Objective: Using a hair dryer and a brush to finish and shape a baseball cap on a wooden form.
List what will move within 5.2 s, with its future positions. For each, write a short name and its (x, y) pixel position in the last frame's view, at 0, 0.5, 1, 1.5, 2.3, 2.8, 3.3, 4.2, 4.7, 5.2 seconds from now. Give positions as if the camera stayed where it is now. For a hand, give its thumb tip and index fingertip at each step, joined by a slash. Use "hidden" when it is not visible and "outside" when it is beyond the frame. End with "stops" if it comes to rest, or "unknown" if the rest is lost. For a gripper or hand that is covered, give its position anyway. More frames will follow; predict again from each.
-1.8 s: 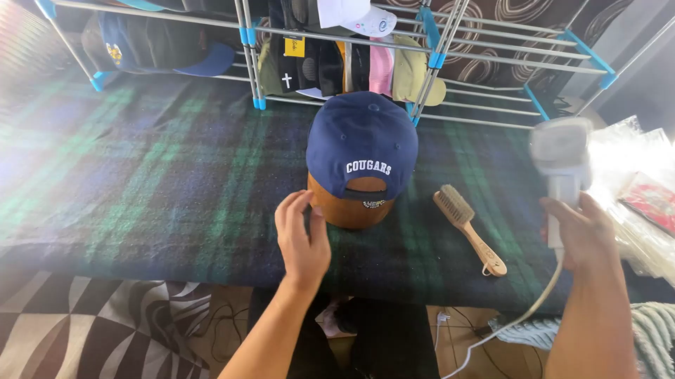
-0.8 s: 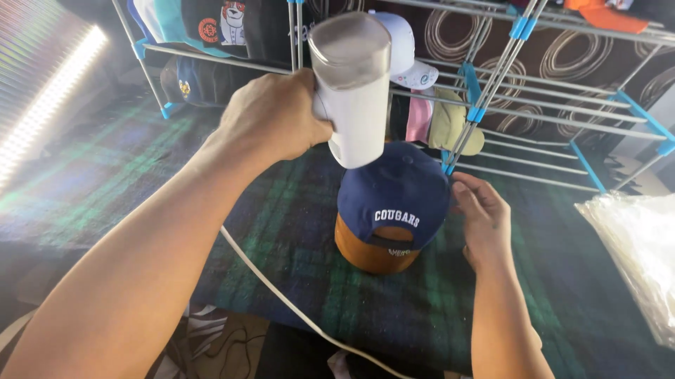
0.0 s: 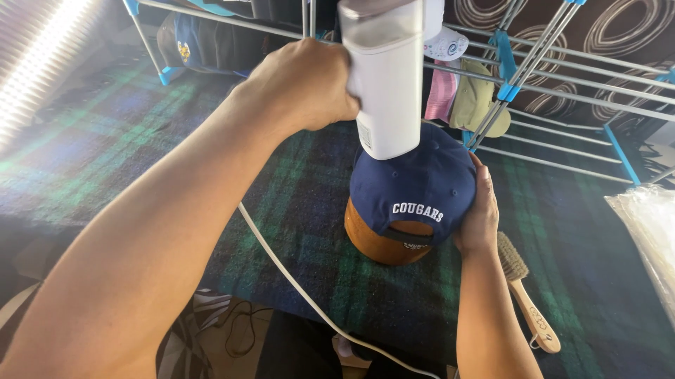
white handheld steamer (hair dryer): (385, 79) (307, 136) (297, 183) (356, 84) (303, 144) (285, 154) (445, 102) (337, 179) (319, 230) (300, 212)
left hand: (344, 103)/(334, 96) (303, 171)/(292, 167) (301, 209)/(291, 211) (332, 121)/(313, 93) (304, 177)/(295, 179) (284, 194)/(258, 184) (387, 112)/(385, 96) (329, 214)/(297, 236) (329, 245)/(309, 262) (316, 234)/(304, 241)

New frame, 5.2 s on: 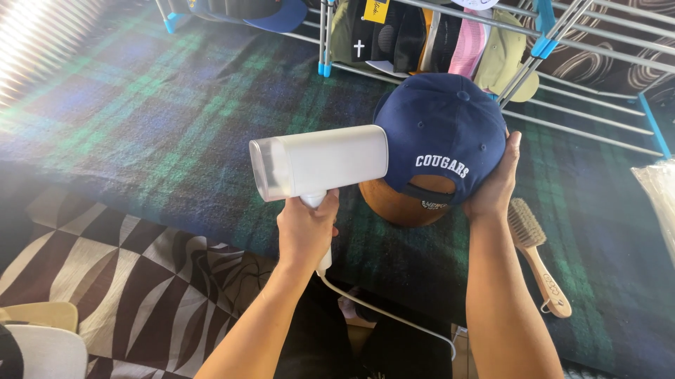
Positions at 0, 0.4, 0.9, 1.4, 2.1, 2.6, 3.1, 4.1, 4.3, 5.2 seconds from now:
white handheld steamer (hair dryer): (319, 165) (304, 162) (337, 172) (310, 144) (330, 183) (323, 154) (308, 130) (359, 25) (322, 88) (449, 54)
left hand: (335, 188)/(321, 196) (330, 186)/(317, 198) (360, 204)/(352, 226) (328, 171)/(315, 181) (354, 212)/(342, 252) (344, 189)/(336, 203) (317, 164)/(305, 169) (344, 60)/(334, 57) (320, 121)/(309, 130) (458, 154)/(434, 131)
right hand: (517, 133)/(497, 110) (518, 132)/(496, 111) (518, 132)/(497, 110) (519, 132)/(498, 109) (516, 133)/(499, 109) (518, 134)/(502, 109) (520, 133)/(502, 107) (519, 137)/(494, 111) (516, 136)/(499, 109) (484, 158)/(487, 103)

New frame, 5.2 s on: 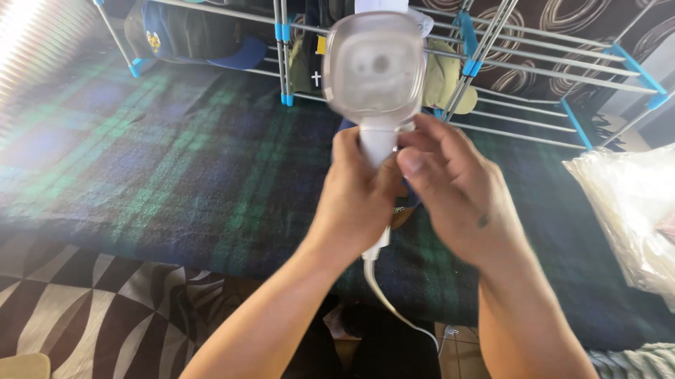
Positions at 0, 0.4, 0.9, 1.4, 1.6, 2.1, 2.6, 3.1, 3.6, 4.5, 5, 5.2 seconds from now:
white handheld steamer (hair dryer): (377, 79) (431, 65) (409, 68) (438, 87) (449, 94) (486, 140) (416, 78) (471, 151) (468, 221) (531, 138) (478, 85) (507, 98)
left hand: (395, 158)/(377, 141) (476, 149)/(465, 108) (331, 186)/(337, 176) (355, 202)/(332, 170) (359, 203)/(332, 169) (368, 203)/(334, 167) (365, 202)/(331, 169) (370, 200)/(329, 169) (375, 196)/(326, 170) stops
right hand: (408, 157)/(413, 114) (442, 111)/(436, 74) (427, 77)/(430, 79) (450, 116)/(457, 128) (461, 136)/(478, 147) (505, 197)/(504, 171) (437, 104)/(439, 100) (462, 208)/(484, 186) (432, 250)/(423, 268) (492, 183)/(501, 205) (483, 119)/(490, 117) (512, 127)/(513, 132)

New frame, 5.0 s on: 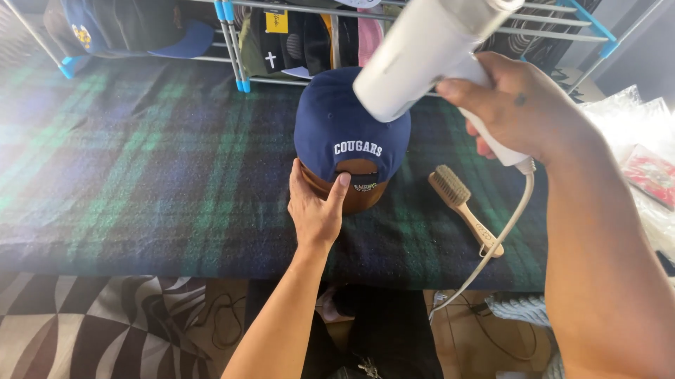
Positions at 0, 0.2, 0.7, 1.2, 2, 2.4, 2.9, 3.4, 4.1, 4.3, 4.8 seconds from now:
white handheld steamer (hair dryer): (435, 47) (467, 59) (456, 148) (474, 140) (445, 187) (447, 194) (461, 169) (483, 107) (447, 49) (461, 56) (454, 118)
right hand: (443, 83)/(451, 81) (473, 89)/(476, 94) (463, 168)/(447, 183) (461, 173)/(459, 178) (445, 202)/(427, 212) (425, 225)/(419, 225) (451, 193)/(440, 197) (481, 137)/(477, 140) (464, 75)/(473, 72) (473, 83)/(478, 85) (464, 130)/(445, 147)

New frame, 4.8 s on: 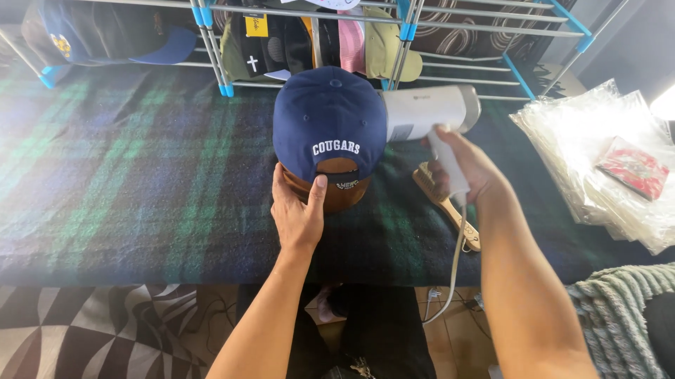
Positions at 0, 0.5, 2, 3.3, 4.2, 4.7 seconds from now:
white handheld steamer (hair dryer): (430, 116) (451, 151) (337, 66) (409, 86) (433, 169) (451, 154)
left hand: (324, 176)/(275, 164) (316, 175)/(276, 165) (306, 176)/(277, 163) stops
right hand: (440, 128)/(423, 145) (449, 179)/(442, 188) (364, 82)/(382, 88) (392, 137)/(416, 171) (411, 202)/(410, 212) (438, 188)/(435, 199)

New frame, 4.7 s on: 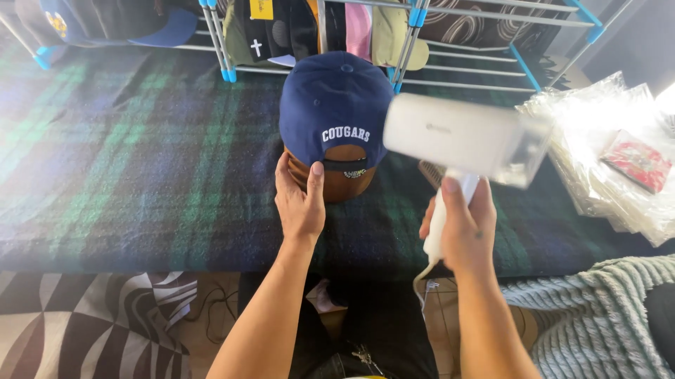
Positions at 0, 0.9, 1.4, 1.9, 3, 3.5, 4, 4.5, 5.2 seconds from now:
white handheld steamer (hair dryer): (466, 142) (464, 63) (259, 75) (270, 110) (542, 109) (492, 131) stops
navy Cougars baseball cap: (337, 109) (337, 109) (337, 109) (337, 109) (337, 109) (337, 109) (337, 109) (341, 115) (354, 116)
left hand: (320, 163)/(285, 153) (298, 163)/(286, 153) (265, 172)/(262, 160) (231, 187)/(236, 172) (240, 183)/(245, 170) (262, 174)/(262, 163) (319, 178)/(284, 164) (380, 186)/(296, 168) (322, 197)/(303, 113)
right hand: (452, 177)/(448, 188) (462, 117)/(469, 119) (314, 129)/(331, 75) (324, 174)/(320, 112) (547, 126)/(531, 145) (500, 141)/(496, 161) (402, 128)/(394, 126) (372, 112)/(363, 111) (391, 170)/(391, 150)

